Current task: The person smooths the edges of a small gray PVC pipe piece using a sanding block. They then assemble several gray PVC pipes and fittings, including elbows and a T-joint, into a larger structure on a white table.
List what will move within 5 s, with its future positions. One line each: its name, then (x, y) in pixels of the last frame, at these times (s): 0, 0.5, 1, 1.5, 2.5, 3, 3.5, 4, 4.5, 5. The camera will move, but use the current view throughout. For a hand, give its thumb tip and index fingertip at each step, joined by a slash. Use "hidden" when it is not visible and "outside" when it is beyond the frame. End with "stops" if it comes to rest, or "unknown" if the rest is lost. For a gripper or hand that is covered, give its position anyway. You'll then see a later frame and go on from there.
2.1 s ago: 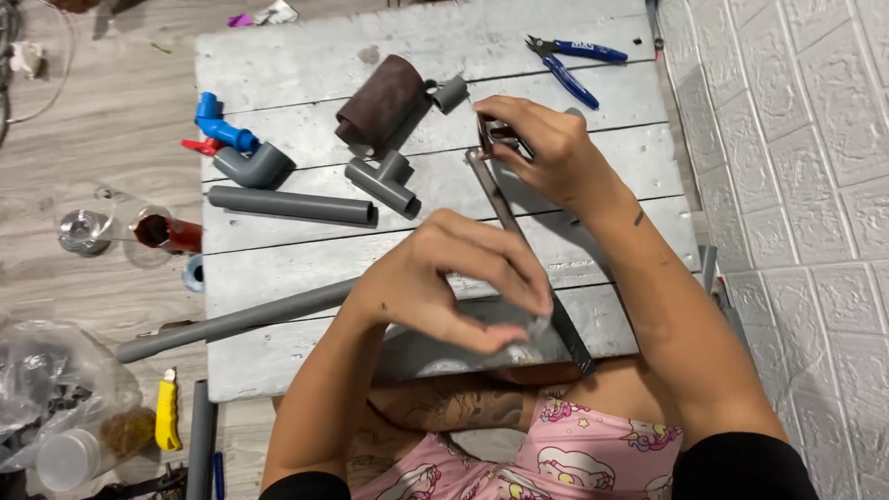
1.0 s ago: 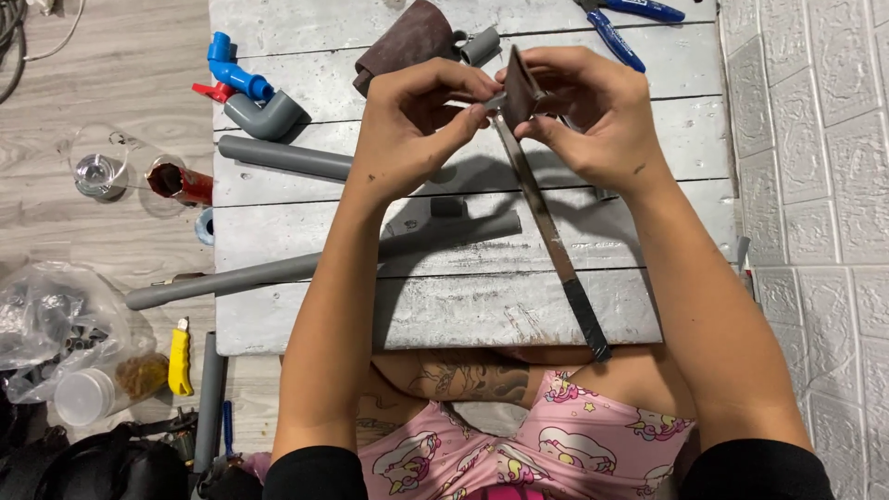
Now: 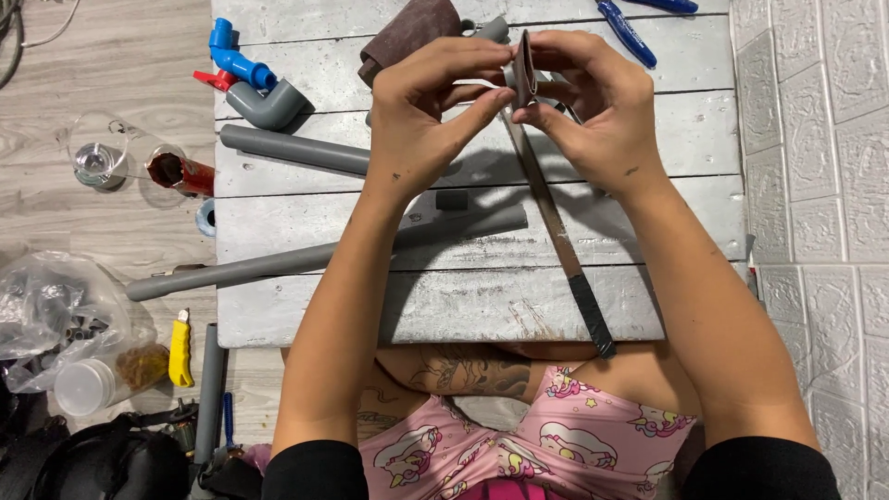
small gray PVC pipe ring: (510, 78) (517, 83) stops
folded brown sandpaper strip: (524, 71) (535, 87) (535, 84) (539, 77) (537, 70) (541, 76) (541, 83) (540, 80) (544, 75) (550, 71)
left hand: (510, 99)/(509, 59) (514, 102)/(516, 66) (513, 105)/(517, 73) (514, 102)/(519, 70) (522, 114)/(529, 79) (519, 111)/(527, 78) (521, 110)/(529, 81) (519, 109)/(530, 82) (521, 110)/(535, 79) (518, 106)/(524, 76)
right hand: (516, 110)/(528, 44) (518, 112)/(533, 54) (521, 104)/(532, 45) (515, 111)/(534, 43) (519, 117)/(527, 44) (515, 107)/(541, 39) (525, 100)/(539, 44) (517, 107)/(538, 43) (515, 106)/(538, 39) (520, 96)/(546, 33)

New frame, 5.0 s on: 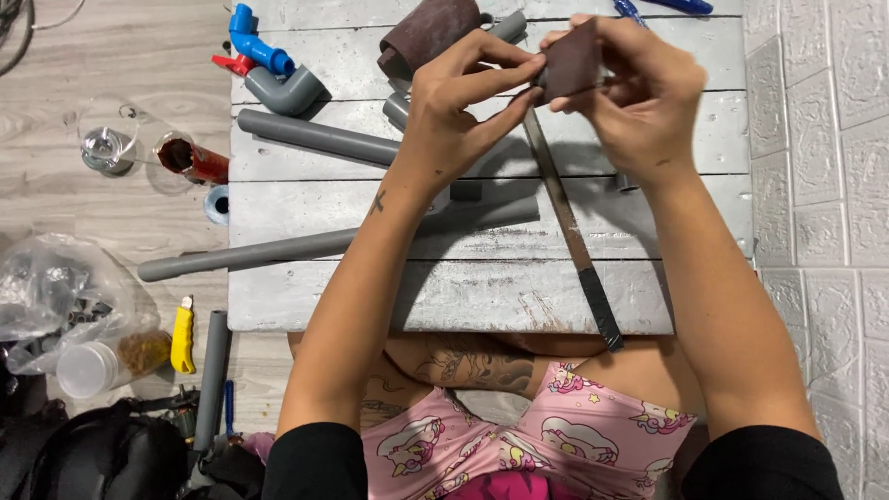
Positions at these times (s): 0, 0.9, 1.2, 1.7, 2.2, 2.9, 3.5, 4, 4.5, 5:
small gray PVC pipe ring: (539, 78) (540, 72) (560, 137) (591, 249) (519, 51) (528, 38) (533, 45) (534, 54) stops
folded brown sandpaper strip: (572, 61) (549, 65) (581, 35) (574, 49) (585, 42) (539, 52) (542, 53) stops
left hand: (538, 96)/(547, 65) (538, 92)/(550, 59) (551, 155)/(563, 124) (577, 262)/(591, 235) (511, 66)/(518, 11) (525, 57)/(522, 27) (525, 68)/(534, 28) (532, 80)/(540, 38) stops
right hand: (540, 86)/(571, 22) (545, 96)/(541, 38) (560, 74)/outside (550, 84)/outside (585, 52)/outside (556, 69)/(542, 19) (541, 83)/(557, 23) (540, 91)/(556, 31) stops

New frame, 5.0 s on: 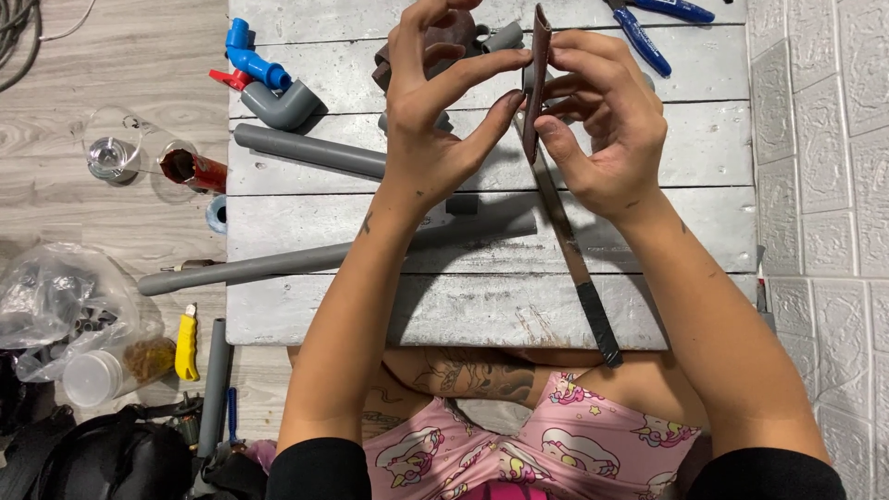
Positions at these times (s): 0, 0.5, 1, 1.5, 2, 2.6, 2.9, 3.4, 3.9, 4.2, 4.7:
small gray PVC pipe ring: (528, 78) (527, 78) (528, 80) (524, 77) (513, 66) (533, 86) (524, 77) (530, 91) (522, 83) (523, 91) (540, 135)
folded brown sandpaper strip: (536, 83) (537, 85) (537, 87) (533, 90) (522, 101) (545, 89) (533, 93) (540, 91) (531, 97) (532, 96) (567, 57)
left hand: (527, 102)/(528, 62) (525, 102)/(526, 65) (524, 105)/(525, 64) (523, 103)/(524, 62) (510, 93)/(510, 48) (529, 112)/(534, 72) (521, 103)/(522, 61) (528, 116)/(530, 77) (522, 110)/(520, 67) (525, 115)/(526, 74) (532, 156)/(543, 129)
right hand: (532, 118)/(551, 53) (534, 117)/(558, 51) (532, 120)/(557, 54) (530, 123)/(551, 61) (518, 134)/(535, 73) (542, 115)/(567, 51) (528, 126)/(549, 63) (543, 116)/(563, 53) (535, 126)/(553, 62) (535, 126)/(552, 63) (574, 93)/(600, 20)

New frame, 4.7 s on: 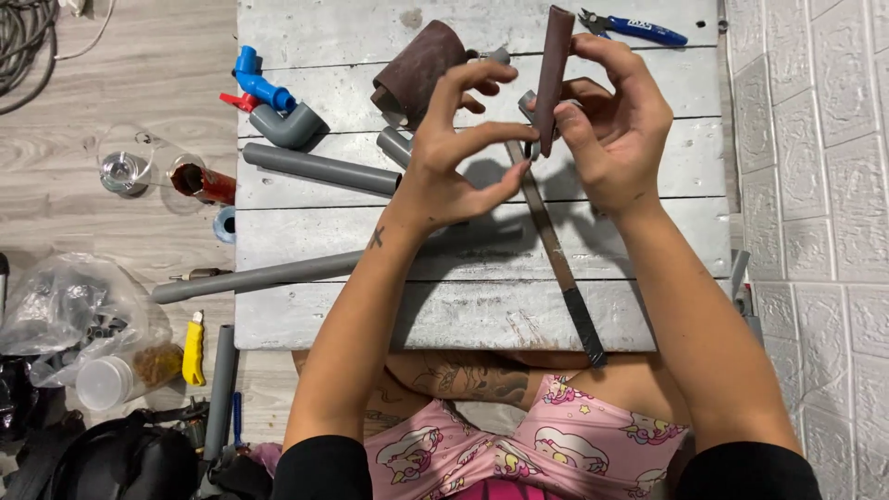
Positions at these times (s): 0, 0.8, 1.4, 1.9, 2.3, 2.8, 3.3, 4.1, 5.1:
small gray PVC pipe ring: (531, 149) (439, 134) (488, 238) (494, 248) (496, 244) (498, 257) (508, 279) (498, 246) (500, 255)
folded brown sandpaper strip: (553, 79) (471, 289) (452, 268) (487, 267) (496, 272) (496, 263) (497, 262) (493, 267) (492, 268)
left hand: (524, 167)/(533, 143) (430, 143)/(447, 125) (476, 249)/(483, 226) (493, 286)/(484, 233) (507, 287)/(491, 236) (510, 299)/(491, 233) (508, 311)/(492, 234) (505, 316)/(490, 236) (515, 340)/(502, 304)
right hand: (561, 110)/(582, 46) (493, 299)/(457, 246) (498, 261)/(495, 244) (496, 253)/(495, 251) (492, 250)/(493, 243) (492, 259)/(495, 251) (507, 286)/(508, 278) (494, 248)/(500, 247) (503, 263)/(500, 258)

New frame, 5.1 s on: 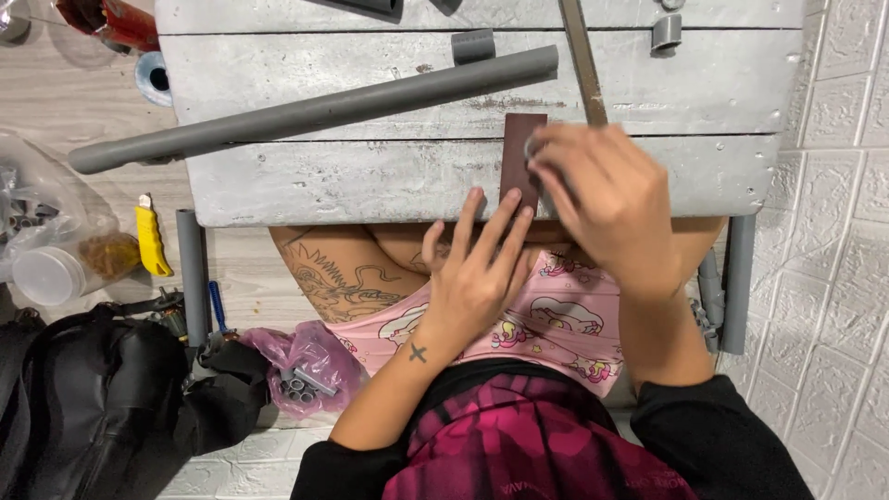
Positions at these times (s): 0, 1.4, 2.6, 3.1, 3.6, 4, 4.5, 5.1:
small gray PVC pipe ring: (535, 147) (529, 185) (534, 235) (547, 241) (570, 214) (552, 325) (553, 465) (561, 248)
folded brown sandpaper strip: (521, 164) (520, 229) (525, 219) (523, 226) (530, 264) (530, 264) (517, 204) (620, 145)
left hand: (536, 246)/(525, 205) (516, 253)/(512, 227) (520, 244)/(514, 219) (518, 244)/(514, 218) (518, 263)/(525, 249) (553, 346)/(562, 347) (553, 452)/(564, 462) (565, 246)/(582, 234)
right hand: (537, 157)/(536, 153) (533, 191)/(514, 191) (538, 240)/(520, 240) (539, 242)/(533, 241) (559, 211)/(569, 190) (549, 322)/(577, 298) (503, 233)/(515, 218) (601, 181)/(635, 112)

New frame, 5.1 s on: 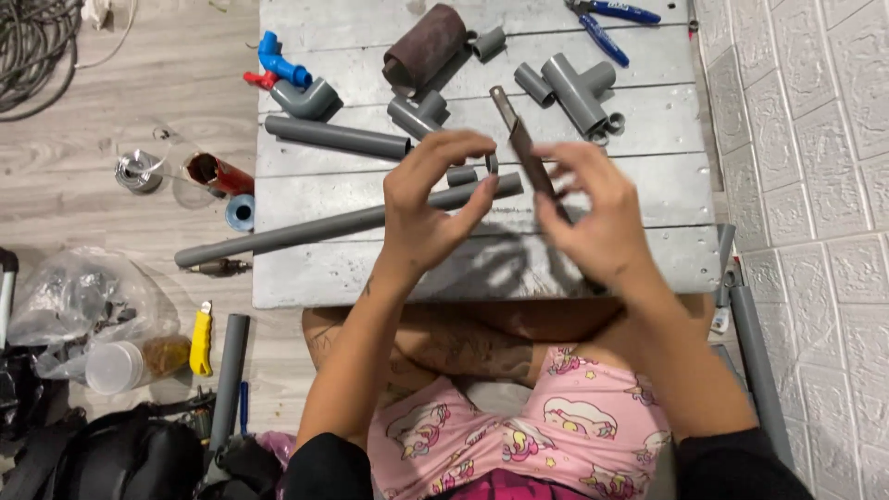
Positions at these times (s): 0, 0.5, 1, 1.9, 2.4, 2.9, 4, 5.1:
small gray PVC pipe ring: (492, 162) (495, 13) (508, 40) (513, 43) (528, 57) hidden (516, 67) hidden
folded brown sandpaper strip: (535, 167) (507, 33) (516, 49) (521, 51) (529, 32) (518, 43) (524, 24) (509, 44)
left hand: (496, 169)/(494, 144) (499, 36)/outside (508, 61)/(507, 28) (513, 61)/(512, 33) (528, 78)/(528, 48) (505, 65)/(507, 38) (513, 82)/(516, 56) (495, 61)/(494, 34)
right hand: (536, 197)/(535, 147) (522, 75)/(511, 10) (527, 81)/(518, 26) (537, 81)/(523, 30) (547, 72)/(533, 19) (523, 89)/(517, 45) (537, 74)/(524, 42) (515, 89)/(509, 58)

